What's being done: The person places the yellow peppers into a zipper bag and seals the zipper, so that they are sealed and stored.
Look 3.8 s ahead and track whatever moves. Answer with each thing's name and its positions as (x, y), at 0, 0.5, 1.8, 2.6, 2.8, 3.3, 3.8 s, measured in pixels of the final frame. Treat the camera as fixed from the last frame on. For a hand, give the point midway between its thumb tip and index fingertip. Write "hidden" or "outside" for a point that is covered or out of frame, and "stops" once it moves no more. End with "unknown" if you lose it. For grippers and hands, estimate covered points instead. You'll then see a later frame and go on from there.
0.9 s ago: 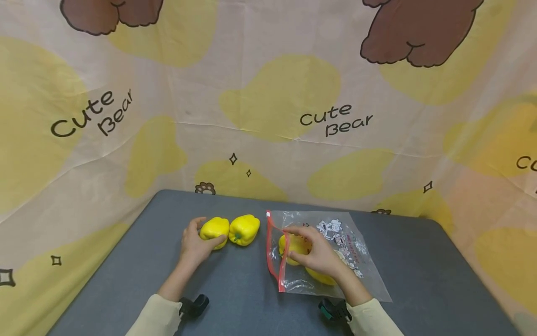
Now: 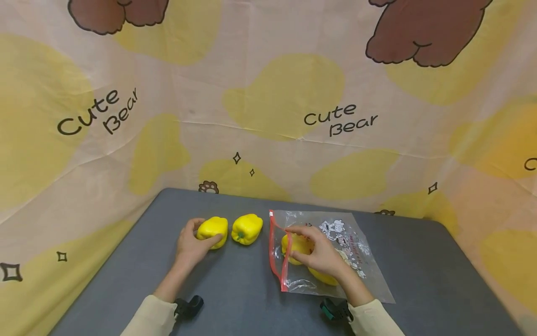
yellow bell pepper: (213, 231) (208, 238) (242, 248) (268, 259) (269, 259) (274, 258) (279, 257)
left hand: (207, 229) (202, 233) (232, 244) (259, 251) (261, 251) (264, 250) (269, 250)

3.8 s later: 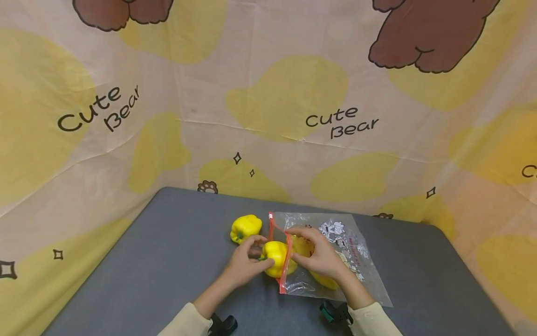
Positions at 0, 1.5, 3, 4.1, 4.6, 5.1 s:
yellow bell pepper: (279, 259) (292, 265) (298, 268) stops
left hand: (268, 251) (280, 257) (267, 240) (246, 225) (244, 225) (239, 228)

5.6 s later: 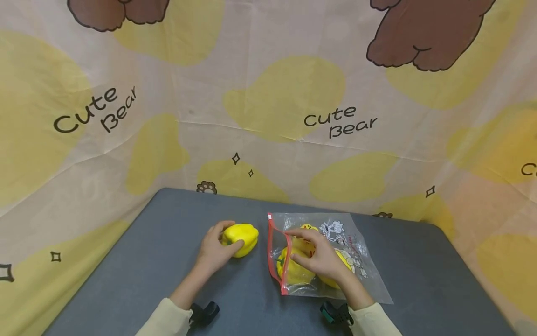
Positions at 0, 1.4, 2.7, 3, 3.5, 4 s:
yellow bell pepper: (240, 240) (264, 251) (277, 248) (278, 248) (284, 245) (289, 242)
left hand: (235, 233) (255, 245) (263, 242) (265, 245) (271, 241) (276, 239)

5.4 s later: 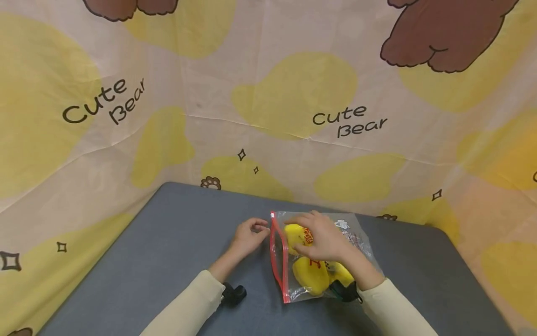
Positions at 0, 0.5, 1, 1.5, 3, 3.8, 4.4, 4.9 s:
yellow bell pepper: (311, 275) (311, 275) (311, 275) (311, 275) (312, 267) (312, 266) stops
yellow bell pepper: (297, 238) (297, 238) (297, 238) (297, 238) (303, 233) (305, 231) (307, 229) (312, 228)
clear zipper bag with red seal: (327, 258) (327, 258) (325, 258) (325, 257) (329, 252) (330, 250) stops
left hand: (265, 228) (267, 216) (270, 218) (272, 215) (281, 212) (284, 213) (284, 234) (280, 262)
right hand: (286, 234) (279, 205) (275, 212) (274, 213) (281, 198) (283, 196) (289, 190) (294, 187)

